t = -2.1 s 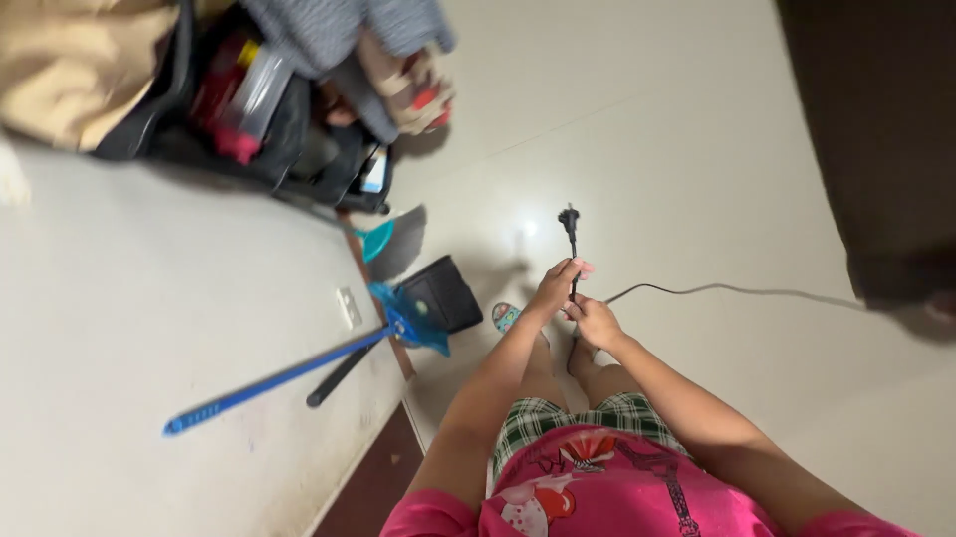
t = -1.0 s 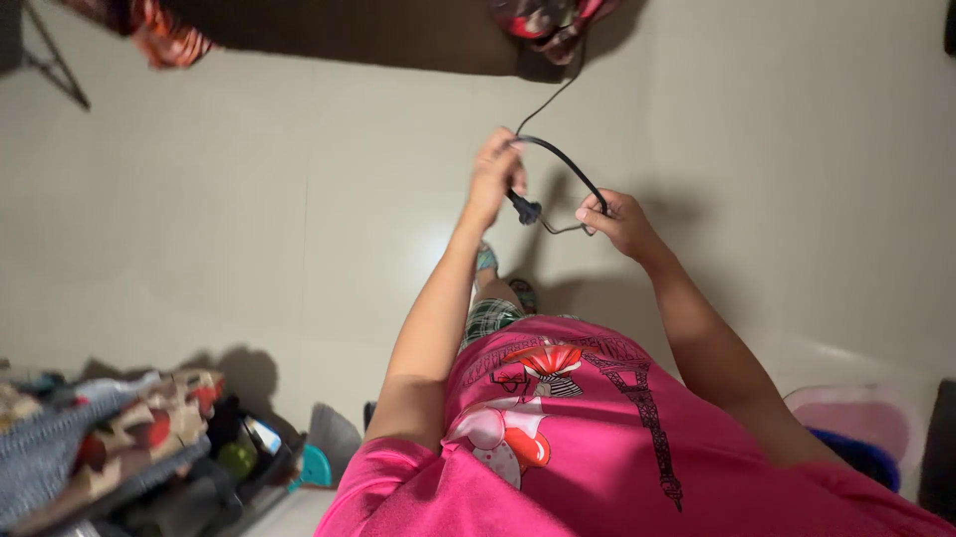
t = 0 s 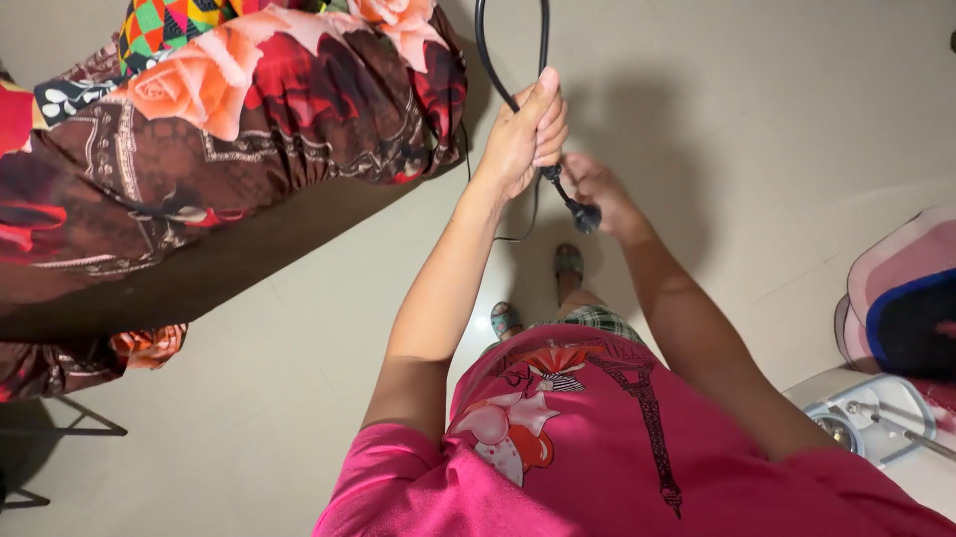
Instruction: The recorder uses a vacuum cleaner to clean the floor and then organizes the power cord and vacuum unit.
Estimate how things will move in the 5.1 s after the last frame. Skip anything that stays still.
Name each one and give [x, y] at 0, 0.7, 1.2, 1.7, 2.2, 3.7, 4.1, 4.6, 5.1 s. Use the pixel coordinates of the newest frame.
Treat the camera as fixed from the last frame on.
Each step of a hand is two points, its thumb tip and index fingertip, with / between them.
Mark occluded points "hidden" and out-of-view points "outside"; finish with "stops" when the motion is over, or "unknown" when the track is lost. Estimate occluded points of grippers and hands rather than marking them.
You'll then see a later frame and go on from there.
black power cord with plug: [520, 104] [574, 0] outside outside outside outside outside outside outside
left hand: [543, 69]/[535, 122] [617, 23]/[597, 3] outside outside outside outside outside outside outside
right hand: [576, 194]/[555, 170] outside outside outside outside outside outside outside outside

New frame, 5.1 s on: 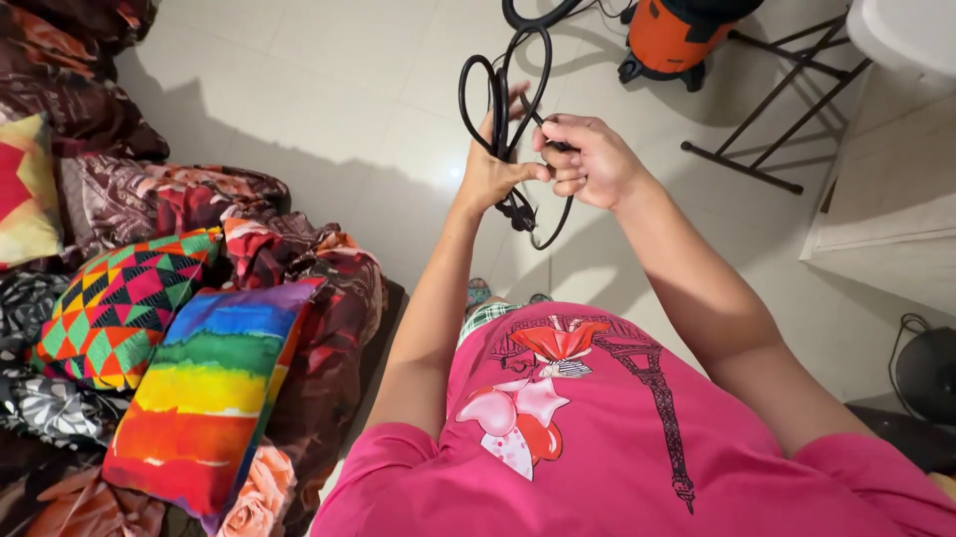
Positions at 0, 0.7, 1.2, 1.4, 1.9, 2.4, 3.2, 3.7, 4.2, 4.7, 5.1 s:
black power cord with plug: [503, 131] [464, 79] [398, 68] [440, 60] outside outside outside outside outside outside outside
left hand: [551, 173]/[521, 88] [480, 48]/[484, 91] [435, 77]/[427, 67] [474, 104]/[461, 63] outside/[515, 9] outside outside outside outside outside outside
right hand: [552, 124]/[546, 146] [551, 90]/[544, 85] [586, 105]/[581, 110] [556, 16]/[542, 8] outside [567, 53]/[568, 62] outside outside outside outside outside

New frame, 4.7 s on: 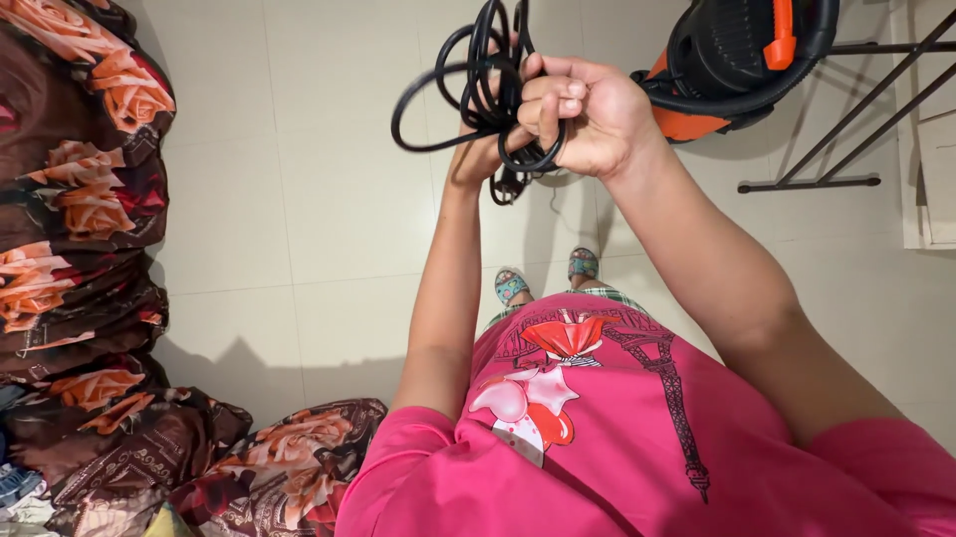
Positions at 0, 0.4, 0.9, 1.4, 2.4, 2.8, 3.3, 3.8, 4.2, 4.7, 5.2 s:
black power cord with plug: [490, 104] [476, 89] [266, 127] [513, 82] outside outside outside [733, 46] [677, 170] [620, 179] [595, 104]
left hand: [537, 124]/[524, 90] [526, 98]/[515, 95] [247, 96]/[240, 72] [562, 120]/[534, 57] outside outside outside [738, 21]/[737, 68] [661, 74]/[656, 75] [602, 83]/[595, 83] [605, 114]/[599, 116]
right hand: [546, 56]/[545, 64] [551, 63]/[546, 104] [570, 223]/[573, 226] [615, 46]/[615, 46] outside outside outside [714, 23]/outside [678, 155]/[688, 159] [618, 172]/[632, 173] [584, 111]/[597, 98]

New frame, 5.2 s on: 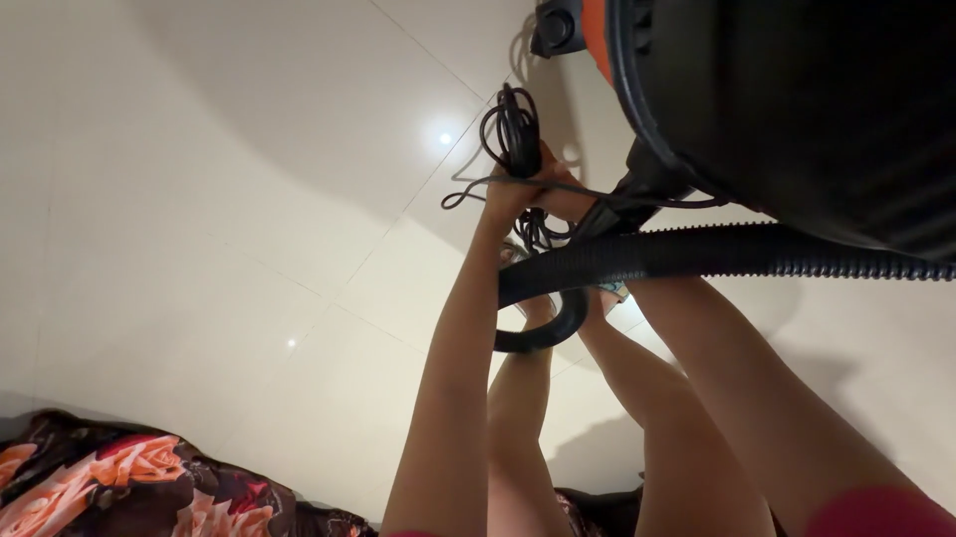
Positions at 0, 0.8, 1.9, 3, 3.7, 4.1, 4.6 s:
black power cord with plug: [520, 161] [364, 330] hidden outside outside outside outside
left hand: [553, 175]/[540, 155] [406, 342]/[384, 300] unknown
right hand: [514, 198]/[515, 151] [619, 414]/[650, 376] unknown

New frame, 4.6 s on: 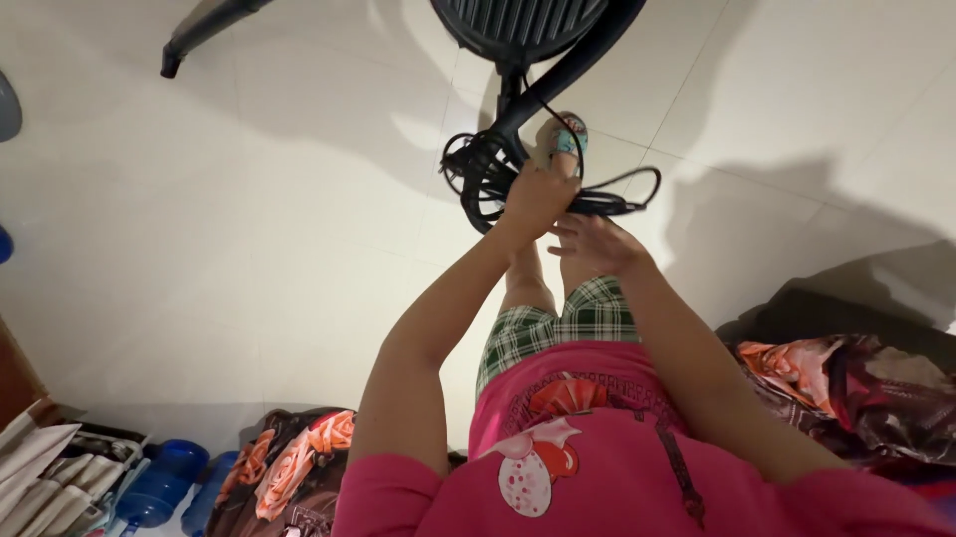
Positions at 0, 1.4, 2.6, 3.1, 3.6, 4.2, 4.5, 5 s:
black power cord with plug: [545, 186] [567, 128] [539, 3] outside outside [518, 1] [547, 75] [533, 231]
black and orange vacuum cleaner: [520, 22] [520, 22] [520, 22] [520, 22] outside [535, 10] [545, 56] [550, 141]
left hand: [559, 190]/[559, 189] [565, 194]/[543, 157] outside [542, 16]/[504, 31] outside outside/[501, 32] [609, 23]/[507, 73] [608, 216]/[522, 191]
right hand: [595, 203]/[561, 207] [547, 131]/[551, 130] [539, 52]/outside [561, 28]/outside outside outside [583, 68]/[590, 72] [572, 218]/[575, 212]

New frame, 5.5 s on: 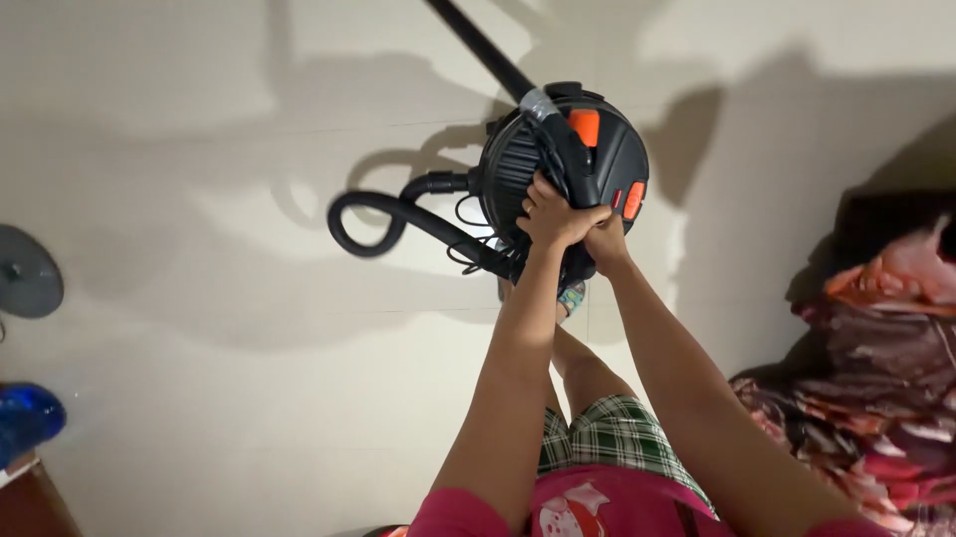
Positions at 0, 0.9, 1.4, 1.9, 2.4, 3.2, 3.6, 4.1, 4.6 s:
black power cord with plug: [523, 231] [653, 343] [652, 328] [684, 201] [716, 60] outside outside outside hidden
black and orange vacuum cleaner: [565, 176] [723, 319] [751, 322] [793, 249] [827, 112] outside outside outside hidden
left hand: [611, 214]/[534, 174] [738, 387]/[695, 311] [730, 376]/[707, 296] [744, 276]/[745, 210] [758, 134]/[770, 78] outside outside outside unknown
right hand: [576, 218]/[576, 219] [695, 365]/[692, 356] [692, 346]/[689, 340] [715, 247]/[707, 240] [766, 131]/[751, 136] outside outside outside unknown

